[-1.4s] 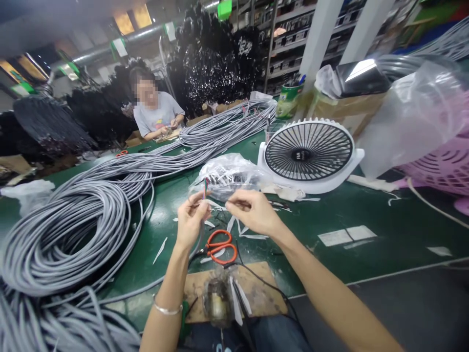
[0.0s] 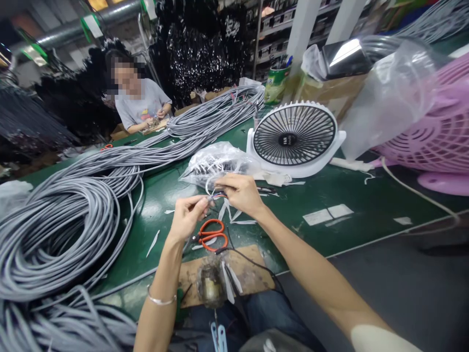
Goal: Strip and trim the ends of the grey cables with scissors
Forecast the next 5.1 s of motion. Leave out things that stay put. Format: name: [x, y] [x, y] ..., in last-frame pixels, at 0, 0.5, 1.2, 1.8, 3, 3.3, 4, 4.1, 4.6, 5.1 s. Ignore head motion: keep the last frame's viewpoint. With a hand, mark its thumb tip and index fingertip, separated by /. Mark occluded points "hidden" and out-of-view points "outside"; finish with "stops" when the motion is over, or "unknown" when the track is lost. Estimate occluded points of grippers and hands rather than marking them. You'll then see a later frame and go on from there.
orange-handled scissors: [210, 236] [210, 236] [212, 204] [218, 207] [229, 191] [232, 186] [239, 180] [238, 180] [223, 192] [214, 205]
grey cable: [205, 202] [190, 193] [169, 202] [187, 203] [197, 200] [202, 196] [203, 194] [203, 194] [190, 197] [187, 201]
thin metal pick: [222, 188] [219, 202] hidden hidden hidden hidden hidden hidden hidden hidden
left hand: [212, 198]/[214, 207] [197, 185]/[197, 185] [180, 197]/[173, 203] [193, 204]/[198, 216] [201, 188]/[201, 198] [212, 191]/[205, 193] [210, 191]/[212, 183] [210, 192]/[214, 183] [197, 196]/[197, 207] [185, 204]/[198, 210]
right hand: [221, 183]/[210, 187] [215, 209]/[217, 213] [213, 206]/[210, 207] [203, 209]/[215, 208] [206, 191]/[221, 192] [210, 187]/[225, 187] [216, 181]/[228, 182] [216, 180]/[227, 182] [205, 191]/[220, 192] [208, 202]/[212, 204]

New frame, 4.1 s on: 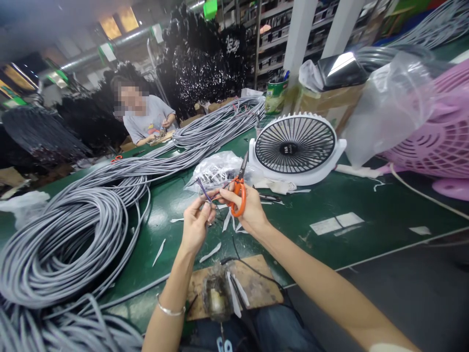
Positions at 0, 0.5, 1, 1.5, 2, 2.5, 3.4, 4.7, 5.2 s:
orange-handled scissors: [239, 191] [225, 202] [217, 214] [219, 218] [224, 207] [216, 246] [222, 236] [210, 248] [210, 248]
grey cable: [207, 203] [194, 207] [192, 210] [190, 211] [90, 299] hidden hidden hidden hidden
grey cable: hidden hidden hidden hidden hidden hidden [136, 223] hidden [171, 240]
thin metal pick: hidden hidden hidden hidden hidden hidden hidden [224, 209] [226, 197]
left hand: [213, 201]/[217, 193] [201, 206]/[201, 216] [190, 214]/[202, 219] [193, 208]/[197, 221] [38, 309]/[46, 286] unknown
right hand: [218, 191]/[230, 192] [208, 201]/[223, 202] [212, 212]/[215, 213] [217, 212]/[222, 219] [217, 203]/[224, 206] [216, 240]/[222, 240] [221, 231]/[223, 227] [227, 215]/[223, 217] [210, 192]/[213, 202]

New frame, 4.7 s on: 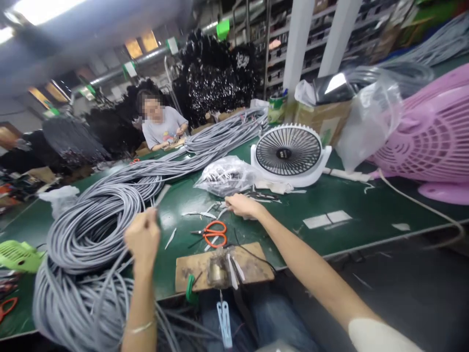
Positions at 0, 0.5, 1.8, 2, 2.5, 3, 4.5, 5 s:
grey cable: hidden [184, 222] [178, 221] [179, 221] [178, 221] stops
thin metal pick: [228, 202] [229, 189] [220, 210] [222, 207] [218, 214] [221, 211] [221, 203] [219, 210]
right hand: [230, 207]/[227, 209] [216, 184]/[219, 193] [211, 204]/[217, 216] [211, 202]/[216, 215] [210, 207]/[213, 216] [211, 204]/[215, 213] [212, 200]/[215, 207] [210, 203]/[214, 210]

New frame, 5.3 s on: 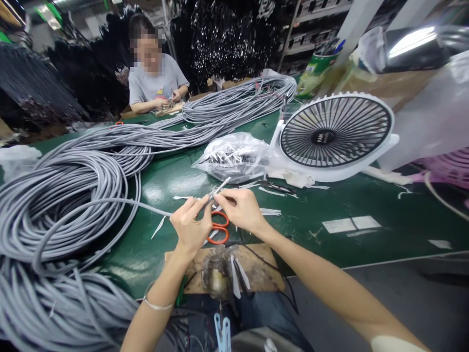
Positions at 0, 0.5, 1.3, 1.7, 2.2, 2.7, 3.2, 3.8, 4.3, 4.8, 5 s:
grey cable: [168, 214] [160, 206] [170, 211] [167, 217] [167, 218] [167, 209] [170, 210] [167, 206] [171, 207] [167, 207] [170, 205]
thin metal pick: [228, 199] [225, 207] [227, 199] [224, 201] [221, 211] [227, 198] [228, 196] [224, 198] [224, 199] [223, 203] [223, 198]
left hand: [208, 201]/[211, 197] [197, 193]/[199, 195] [209, 200]/[212, 198] [205, 201]/[209, 199] [202, 200]/[205, 201] [203, 197]/[205, 193] [208, 200]/[211, 198] [204, 192]/[205, 193] [207, 197]/[209, 200] [199, 191]/[204, 198] [203, 194]/[206, 204]
right hand: [215, 195]/[217, 208] [211, 205]/[212, 217] [213, 194]/[217, 210] [212, 195]/[213, 209] [205, 211]/[207, 220] [216, 189]/[216, 194] [215, 192]/[219, 207] [214, 191]/[219, 207] [211, 193]/[215, 209] [210, 198]/[210, 208] [210, 193]/[211, 198]

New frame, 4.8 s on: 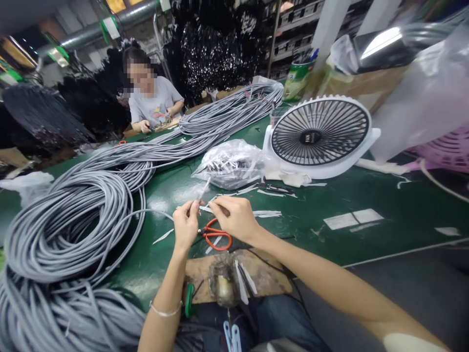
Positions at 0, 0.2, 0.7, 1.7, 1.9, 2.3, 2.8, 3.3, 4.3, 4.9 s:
grey cable: [170, 217] [173, 215] [174, 213] [176, 205] [169, 207] [169, 211] [171, 211] [173, 216] [175, 222] [179, 222]
thin metal pick: [222, 209] [222, 205] [225, 200] [226, 193] hidden hidden hidden [230, 202] [225, 200] [227, 193]
left hand: [199, 199]/[205, 206] [203, 202]/[207, 211] [207, 204]/[210, 207] [209, 208]/[211, 206] [199, 208]/[202, 202] [201, 208]/[204, 202] [203, 209]/[207, 204] [208, 210]/[210, 206] [207, 216]/[195, 229] [212, 212]/[202, 227]
right hand: [209, 206]/[210, 215] [209, 200]/[211, 205] [217, 197]/[215, 201] [214, 193]/[218, 194] [218, 193]/[217, 199] [212, 203]/[212, 207] [213, 204]/[214, 210] [216, 197]/[217, 208] [208, 217]/[203, 190] [212, 200]/[217, 191]

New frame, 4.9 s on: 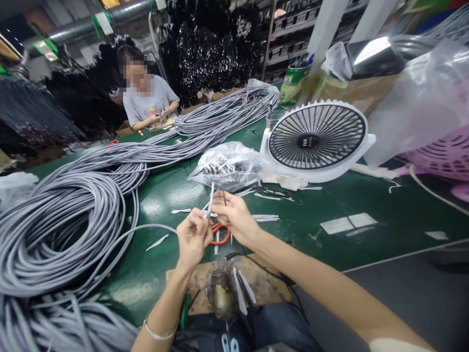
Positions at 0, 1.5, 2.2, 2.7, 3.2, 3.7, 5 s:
grey cable: [174, 231] [168, 219] [169, 220] [155, 218] [173, 216] [171, 213] [166, 225]
thin metal pick: [224, 198] [219, 215] [221, 217] [222, 222] [229, 208] [224, 212] hidden
left hand: [209, 220]/[198, 235] [202, 218]/[192, 216] [194, 215]/[198, 214] [179, 208]/[182, 208] [202, 216]/[201, 216] [199, 214]/[199, 220] [200, 221]/[211, 210]
right hand: [209, 207]/[214, 197] [206, 216]/[201, 211] [205, 217]/[200, 221] [205, 220]/[202, 227] [219, 207]/[211, 207] [212, 215]/[211, 223] [203, 223]/[199, 224]

